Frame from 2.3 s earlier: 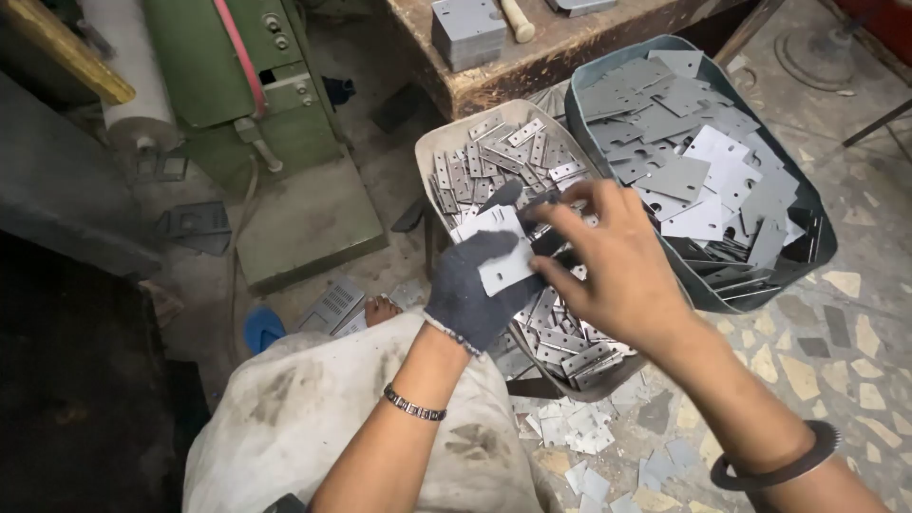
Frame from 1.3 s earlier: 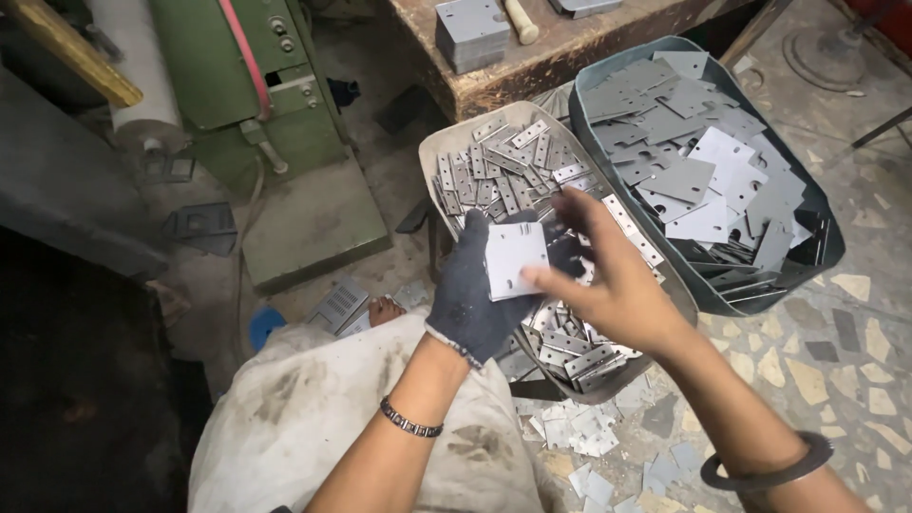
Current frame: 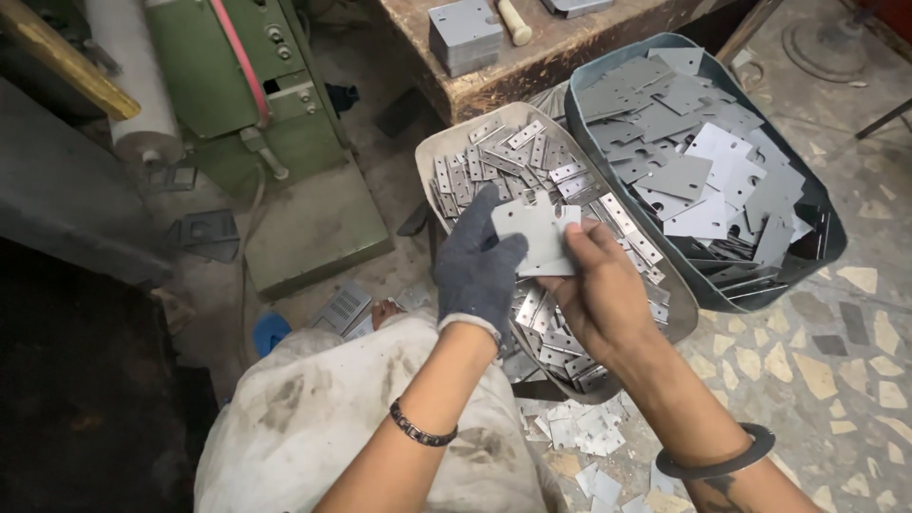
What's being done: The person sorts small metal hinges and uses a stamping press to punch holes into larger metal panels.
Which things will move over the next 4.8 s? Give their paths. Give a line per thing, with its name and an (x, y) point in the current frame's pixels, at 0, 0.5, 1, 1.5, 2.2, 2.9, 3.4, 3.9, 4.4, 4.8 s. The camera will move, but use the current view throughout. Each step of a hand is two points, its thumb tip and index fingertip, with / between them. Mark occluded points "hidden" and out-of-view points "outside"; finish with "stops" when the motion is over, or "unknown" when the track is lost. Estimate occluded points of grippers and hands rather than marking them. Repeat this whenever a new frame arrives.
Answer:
stack of grey metal plates: (524, 239) (527, 241) (528, 237) (525, 231) (511, 230) (530, 234) (513, 237) (524, 228) (497, 222) (515, 221)
notched grey metal plate: hidden hidden hidden hidden (720, 151) (568, 210) hidden hidden hidden hidden
left hand: (522, 241)/(498, 190) (521, 214)/(541, 204) (520, 195)/(533, 181) (514, 185)/(519, 180) (508, 186)/(514, 167) (531, 194)/(536, 158) (512, 199)/(512, 168) (500, 179)/(521, 175) (475, 183)/(488, 178) (489, 178)/(509, 184)
right hand: (574, 226)/(559, 222) (528, 260)/(550, 187) (582, 195)/(612, 121) (685, 129)/(683, 137) (709, 162)/(763, 135) (602, 214)/(605, 193) (665, 208)/(689, 181) (649, 151)/(665, 138) (690, 234)/(734, 193) (720, 207)/(738, 205)

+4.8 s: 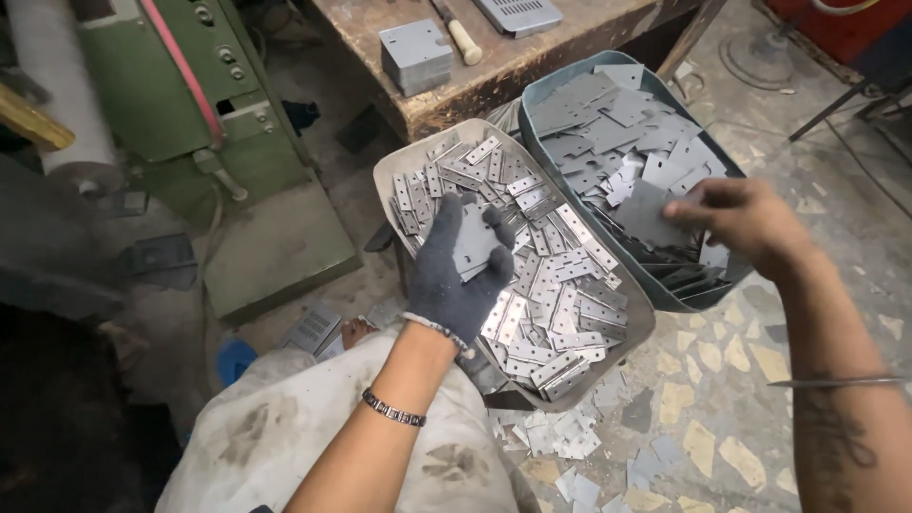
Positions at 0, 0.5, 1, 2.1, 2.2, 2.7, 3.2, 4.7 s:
stack of grey metal plates: (475, 239) (509, 257) (516, 265) (476, 255) (480, 257) (494, 253) (484, 252) (454, 249)
notched grey metal plate: (650, 214) (546, 218) hidden hidden hidden hidden hidden hidden
few grey metal plates: hidden hidden hidden (679, 162) (677, 164) (543, 228) (553, 215) hidden
left hand: (446, 199)/(466, 204) (500, 222)/(496, 182) (472, 205)/(538, 211) (461, 214)/(465, 217) (466, 213)/(472, 214) (492, 227)/(508, 211) (452, 209)/(479, 184) (409, 205)/(444, 201)
right hand: (667, 216)/(684, 214) (578, 213)/(566, 216) (513, 323)/(503, 186) (688, 158)/(698, 156) (685, 148)/(691, 146) (571, 282)/(518, 252) (591, 208)/(578, 197) (614, 203)/(637, 158)

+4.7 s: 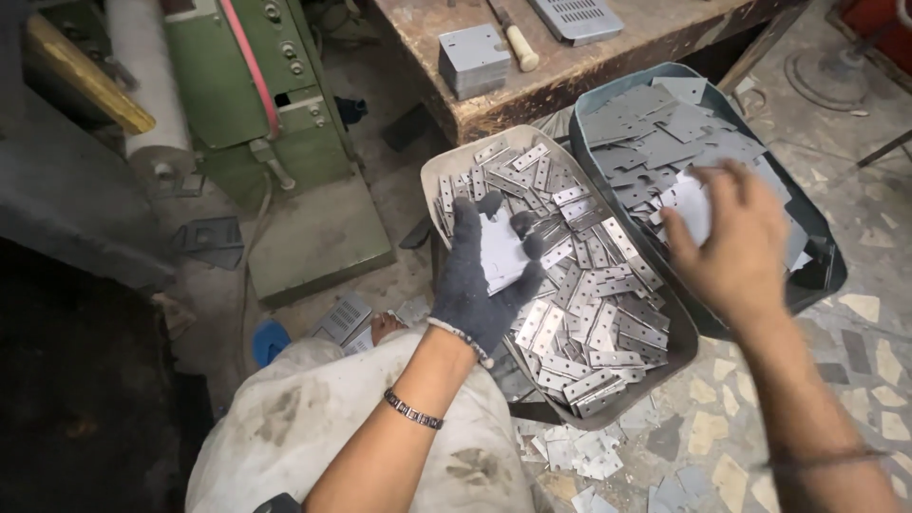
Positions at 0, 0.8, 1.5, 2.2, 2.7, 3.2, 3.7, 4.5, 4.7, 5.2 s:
stack of grey metal plates: (500, 252) (518, 265) (515, 273) (482, 274) (450, 246) (470, 273) (516, 280) (497, 286) (513, 291) (507, 286)
few grey metal plates: (691, 204) (658, 196) (562, 228) (526, 227) (508, 240) hidden hidden hidden hidden hidden
left hand: (460, 205)/(493, 203) (507, 221)/(511, 217) (537, 251)/(522, 218) (489, 239)/(486, 213) (457, 243)/(461, 191) (458, 225)/(485, 198) (502, 240)/(519, 228) (444, 224)/(520, 230) (494, 254)/(517, 239) (494, 262)/(499, 224)
right hand: (667, 216)/(697, 171) (707, 184)/(698, 192) (607, 221)/(589, 229) (564, 219)/(545, 236) (542, 247)/(520, 257) (491, 328)/(515, 269) (540, 274)/(559, 182) (518, 281)/(483, 249) (542, 325)/(510, 235) (532, 339)/(506, 230)

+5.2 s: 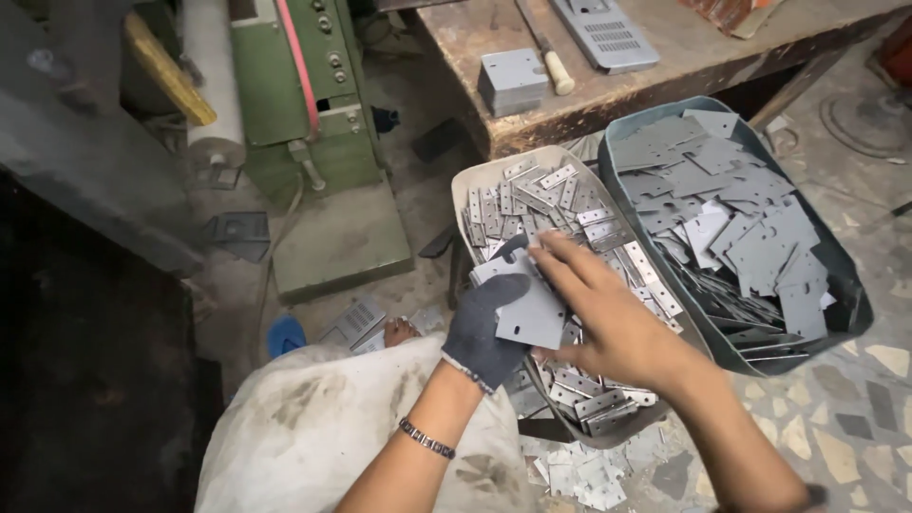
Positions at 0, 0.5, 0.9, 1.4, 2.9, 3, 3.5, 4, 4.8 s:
stack of grey metal plates: (529, 304) (519, 287) (515, 233) (521, 31) (521, 61) stops
stack of grey metal plates: hidden hidden hidden hidden hidden hidden (682, 157) (772, 192) (561, 225)
left hand: (517, 279)/(524, 243) (503, 242)/(536, 224) (482, 169)/(521, 194) (463, 41)/(508, 80) (510, 215)/(527, 207) (515, 222)/(528, 209) (531, 226)/(535, 214) (528, 227)/(534, 215) (542, 216)/(563, 206)
right hand: (550, 357)/(532, 249) (539, 359)/(500, 224) (513, 288)/(496, 184) (506, 64)/(552, 37) (687, 151)/(753, 139) (668, 143)/(733, 126) (674, 135)/(710, 132) (784, 190)/(796, 195) (650, 196)/(644, 198)

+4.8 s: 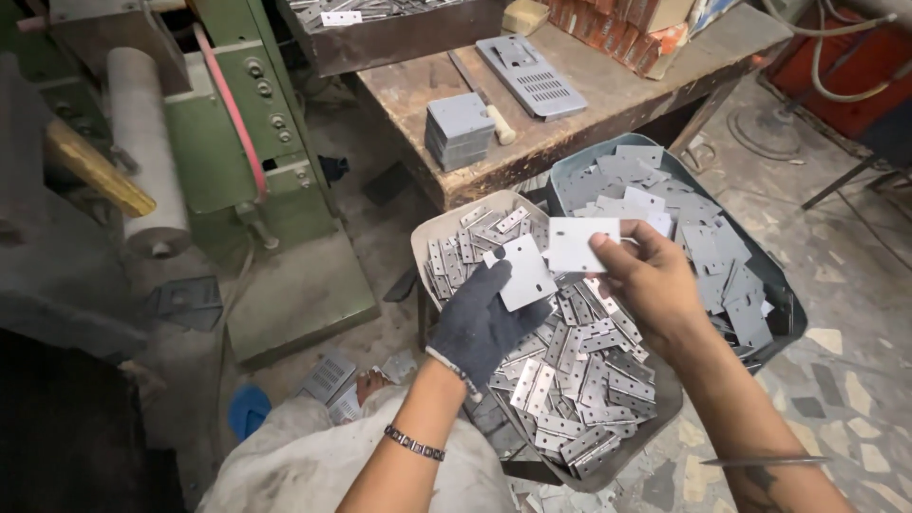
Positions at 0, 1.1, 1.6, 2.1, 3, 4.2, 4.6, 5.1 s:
stack of grey metal plates: (522, 272) (501, 306) (500, 300) (510, 310) (504, 312) (490, 302) (495, 305) (498, 313)
left hand: (503, 266)/(521, 253) (466, 261)/(524, 262) (481, 267)/(494, 263) (473, 259)/(530, 262) (480, 268)/(507, 265) (465, 260)/(499, 273) (473, 261)/(490, 270) (476, 264)/(501, 259)
right hand: (601, 238)/(596, 238) (502, 354)/(491, 258) (605, 257)/(638, 215) (531, 300)/(501, 271) (614, 260)/(638, 219) (570, 255)/(580, 242) (629, 241)/(657, 201) (531, 223)/(520, 218)

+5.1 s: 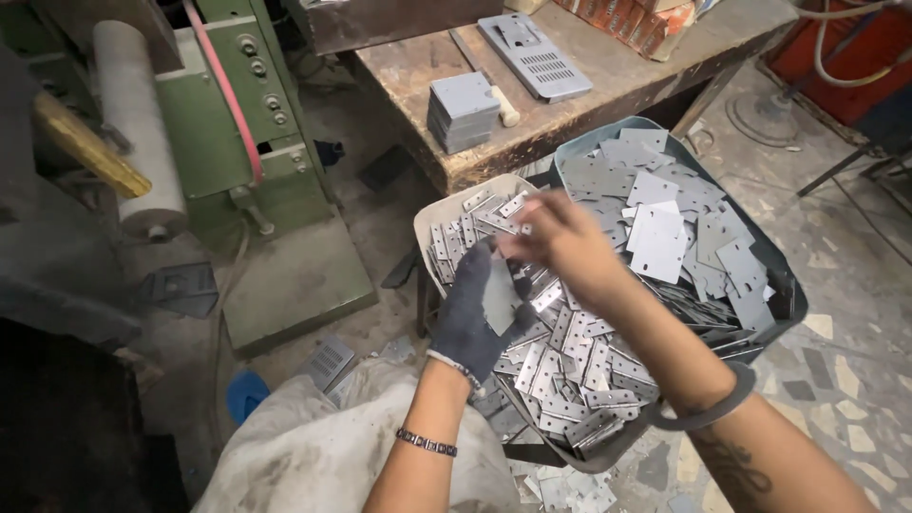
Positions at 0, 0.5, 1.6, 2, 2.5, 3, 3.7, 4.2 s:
stack of grey metal plates: (499, 296) (497, 292) (486, 303) (493, 301) (480, 299) (487, 301) (499, 292) (498, 288)
few grey metal plates: (657, 242) (661, 231) (518, 276) (544, 278) (523, 295) hidden hidden hidden
left hand: (477, 246)/(502, 242) (478, 257)/(491, 254) (490, 280)/(498, 251) (491, 267)/(497, 244) (439, 249)/(486, 241) (450, 253)/(490, 246) (484, 255)/(496, 261) (478, 249)/(499, 253)
right hand: (533, 206)/(521, 201) (658, 247)/(699, 225) (570, 273)/(568, 256) (554, 280)/(565, 263) (532, 295)/(540, 268) (495, 328)/(502, 277) (642, 238)/(695, 208) (694, 190)/(712, 191)

